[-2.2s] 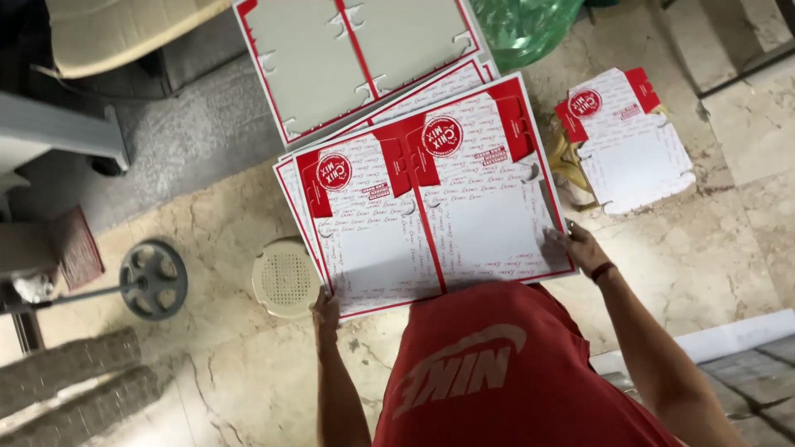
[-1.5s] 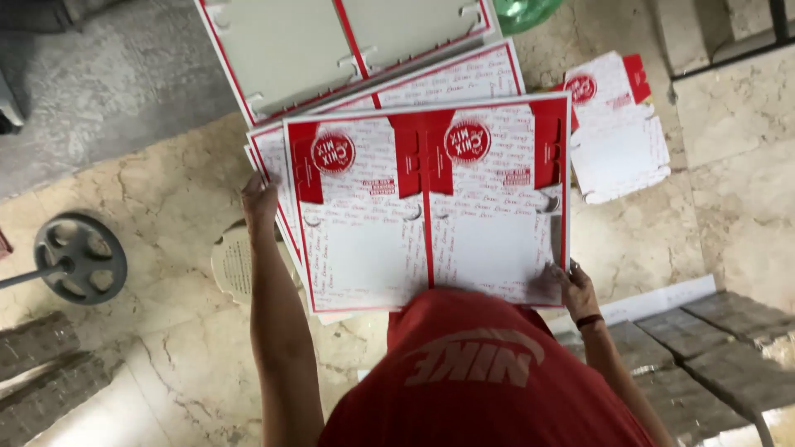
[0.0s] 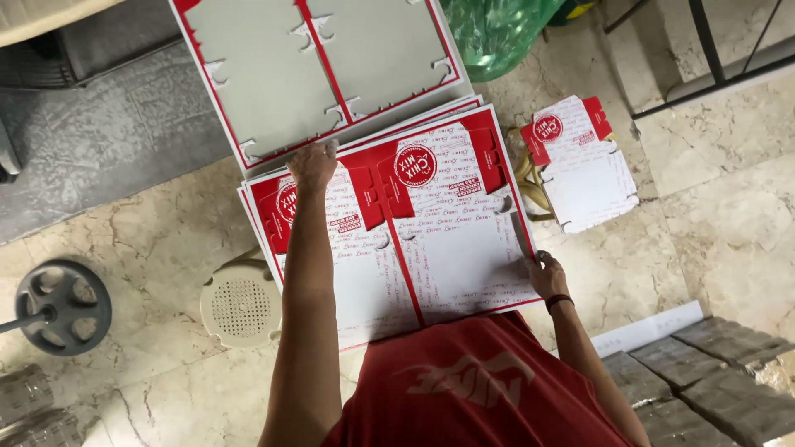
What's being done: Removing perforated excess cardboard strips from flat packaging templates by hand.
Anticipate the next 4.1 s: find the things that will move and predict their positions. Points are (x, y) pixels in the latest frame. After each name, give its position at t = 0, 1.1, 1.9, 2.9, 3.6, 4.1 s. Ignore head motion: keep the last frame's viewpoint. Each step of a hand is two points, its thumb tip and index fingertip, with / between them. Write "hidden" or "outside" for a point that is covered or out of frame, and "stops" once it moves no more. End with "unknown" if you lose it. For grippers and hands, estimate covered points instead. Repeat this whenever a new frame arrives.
red and white Chix Mix box template: (342, 246) (322, 248) (328, 251) stops
left hand: (335, 142)/(327, 151) (313, 297)/(282, 289) (514, 262)/(479, 219) (507, 279)/(507, 226) (500, 282)/(507, 226) (469, 277)/(500, 248)
right hand: (522, 259)/(532, 254) (533, 284)/(529, 284) (537, 285)/(535, 290) (530, 275)/(532, 275) (527, 289)/(533, 289) (528, 289)/(518, 301)

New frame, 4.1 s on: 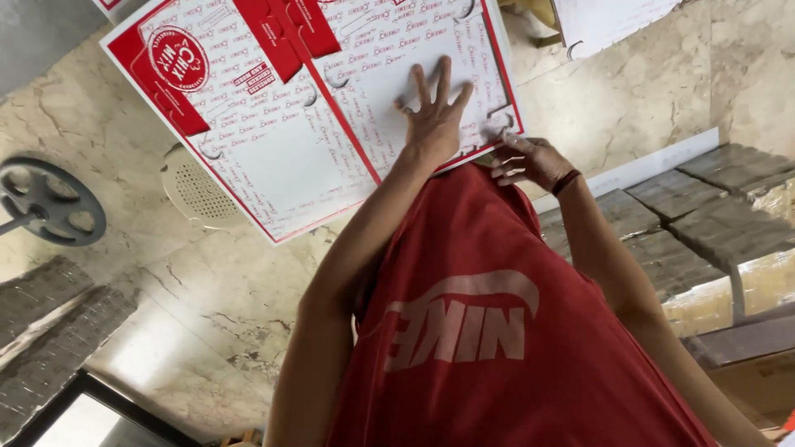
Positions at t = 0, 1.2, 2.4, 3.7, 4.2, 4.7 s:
red-bordered perforated cardboard sheet frame: (313, 72) (331, 83) (326, 75) (319, 86) (312, 75) (311, 74)
red and white Chix Mix box template: (397, 47) (402, 114) (390, 95) (384, 93) (380, 76) (417, 57)
left hand: (429, 128)/(469, 83) (370, 149)/(417, 107) (372, 131)/(424, 102) (383, 137)/(429, 106) (425, 188)/(434, 140) (448, 175)/(460, 147)
right hand: (502, 136)/(491, 151) (375, 182)/(377, 207) (377, 172)/(375, 182) (367, 183)/(360, 195) (483, 147)/(487, 140) (476, 145)/(466, 138)

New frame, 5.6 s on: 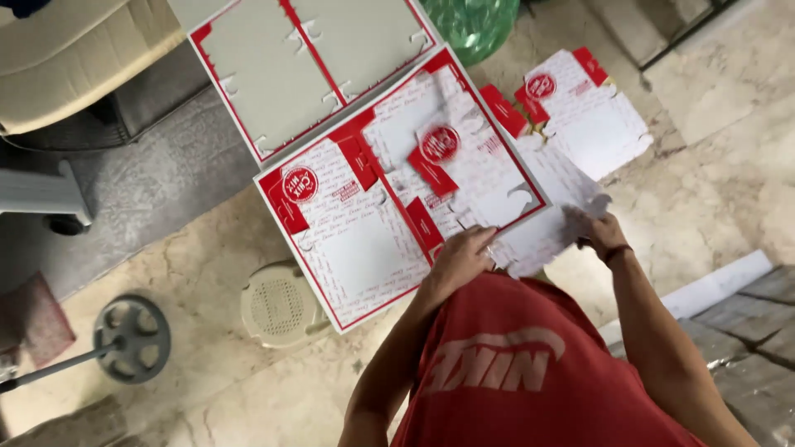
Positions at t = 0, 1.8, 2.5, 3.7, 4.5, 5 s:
red-bordered perforated cardboard sheet frame: (388, 186) (390, 189) (390, 189) (410, 197) stops
red and white Chix Mix box template: (503, 186) (604, 92) (580, 166) stops
right hand: (575, 203)/(574, 208) (635, 134)/(647, 147) (582, 197)/(575, 206) (443, 272)/(434, 275) (450, 263)/(446, 284) (436, 285)/(438, 286)

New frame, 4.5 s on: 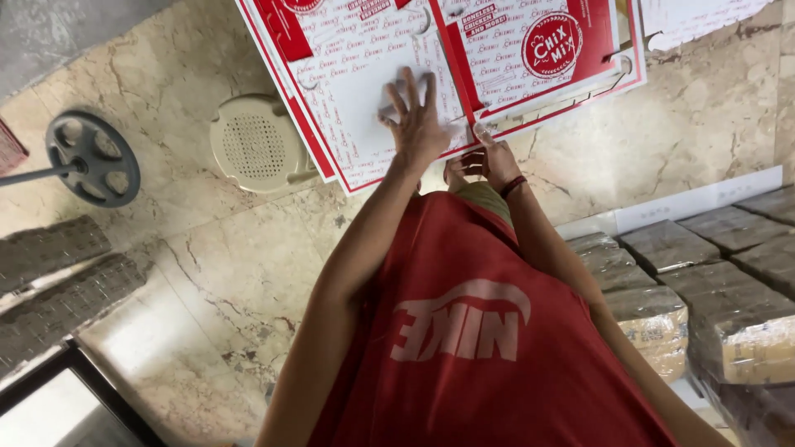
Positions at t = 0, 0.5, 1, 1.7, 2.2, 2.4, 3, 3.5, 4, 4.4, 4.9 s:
red-bordered perforated cardboard sheet frame: (441, 25) (435, 21) (438, 14) (450, 72) (445, 105) (448, 113) (453, 124) (425, 18) (425, 18) (431, 5) (434, 5)
red and white Chix Mix box template: (360, 56) (358, 48) (359, 44) (373, 82) (365, 97) (368, 101) (362, 91) (348, 56) (348, 56) (353, 57) (357, 49)
left hand: (458, 126)/(426, 68) (427, 125)/(428, 62) (412, 127)/(438, 72) (372, 155)/(392, 147) (333, 146)/(386, 154) (343, 146)/(385, 131) (347, 156)/(387, 121) (307, 148)/(308, 129) (321, 142)/(289, 120) (322, 119)/(287, 93) (316, 124)/(296, 61)
right hand: (476, 123)/(464, 149) (454, 148)/(454, 149) (452, 141)/(449, 131) (379, 172)/(375, 184) (364, 173)/(360, 183) (338, 186)/(350, 201) (337, 185)/(330, 204) (417, 201)/(425, 203) (604, 131)/(619, 131) outside outside

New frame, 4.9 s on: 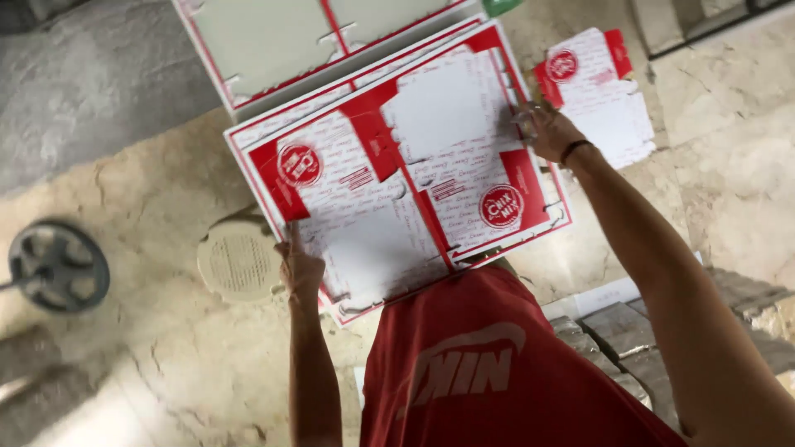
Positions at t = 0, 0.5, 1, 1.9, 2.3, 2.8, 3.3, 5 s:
red-bordered perforated cardboard sheet frame: (407, 176) (408, 175) (410, 176) (417, 178) (408, 156) (421, 161) (376, 73) outside
left hand: (309, 264)/(292, 214) (295, 241)/(294, 209) (291, 244)/(288, 215) (290, 252)/(287, 219) (244, 241)/(241, 194) (303, 229)/(298, 198) (222, 153)/(217, 111) (127, 22)/outside
right hand: (530, 134)/(522, 106) (542, 136)/(527, 112) (548, 127)/(530, 102) (578, 115)/(556, 89) (609, 67)/(574, 32) (575, 113)/(545, 88) outside outside

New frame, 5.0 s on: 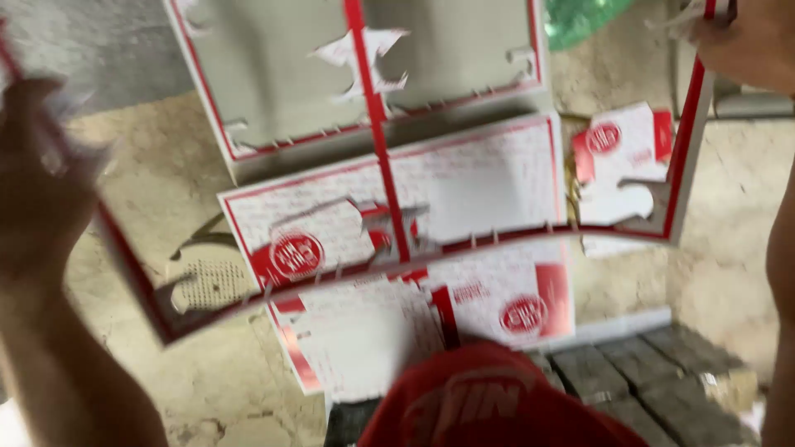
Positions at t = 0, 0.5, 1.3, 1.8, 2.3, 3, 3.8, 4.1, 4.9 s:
red-bordered perforated cardboard sheet frame: (366, 68) (419, 245) (412, 222) outside outside outside outside outside outside
left hand: (102, 140)/(67, 84) (296, 291)/(279, 256) (214, 279)/(220, 241) (115, 58)/outside (159, 13)/outside (196, 15)/outside outside (146, 6)/outside (156, 19)/outside

